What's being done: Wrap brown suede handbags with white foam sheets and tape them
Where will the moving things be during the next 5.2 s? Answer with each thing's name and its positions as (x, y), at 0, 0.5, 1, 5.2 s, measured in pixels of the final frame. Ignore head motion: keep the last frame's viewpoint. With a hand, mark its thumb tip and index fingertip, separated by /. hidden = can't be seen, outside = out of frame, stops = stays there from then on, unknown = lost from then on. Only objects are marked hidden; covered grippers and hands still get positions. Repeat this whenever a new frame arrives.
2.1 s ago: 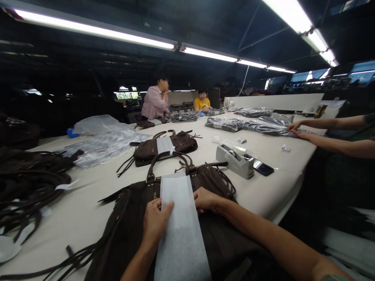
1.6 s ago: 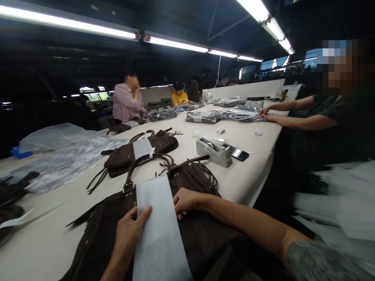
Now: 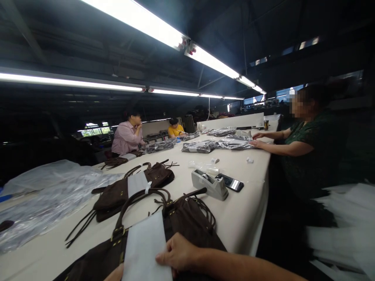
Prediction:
white foam sheet: (146, 254) (135, 250) (140, 255) (150, 274)
right hand: (155, 263)/(166, 269) (152, 253)/(165, 263) (154, 251)/(157, 251) (231, 190)/(234, 194)

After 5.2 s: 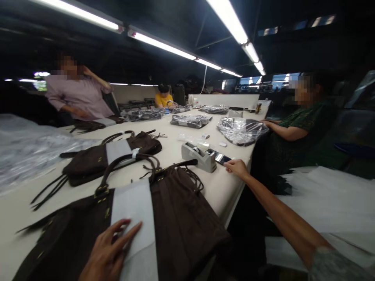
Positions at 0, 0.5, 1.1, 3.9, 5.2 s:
white foam sheet: (135, 233) (135, 257) (137, 260) (136, 243) (136, 243)
piece of clear tape: (222, 163) (135, 245) (141, 249) stops
piece of clear tape: hidden hidden hidden (215, 157) (121, 263)
right hand: (220, 164)/(223, 168) (123, 249)/(134, 252) (139, 245)/(146, 233) (218, 159)/(218, 162) (126, 263)/(131, 248)

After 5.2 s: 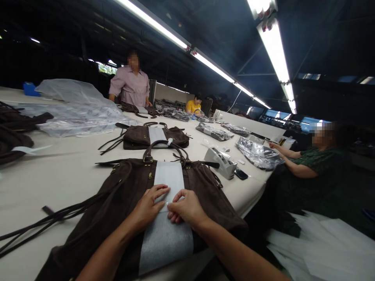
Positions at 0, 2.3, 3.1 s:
piece of clear tape: hidden (231, 168) (163, 203)
right hand: (169, 208)/(174, 200) (233, 172)/(229, 176) (165, 205)/(172, 190)

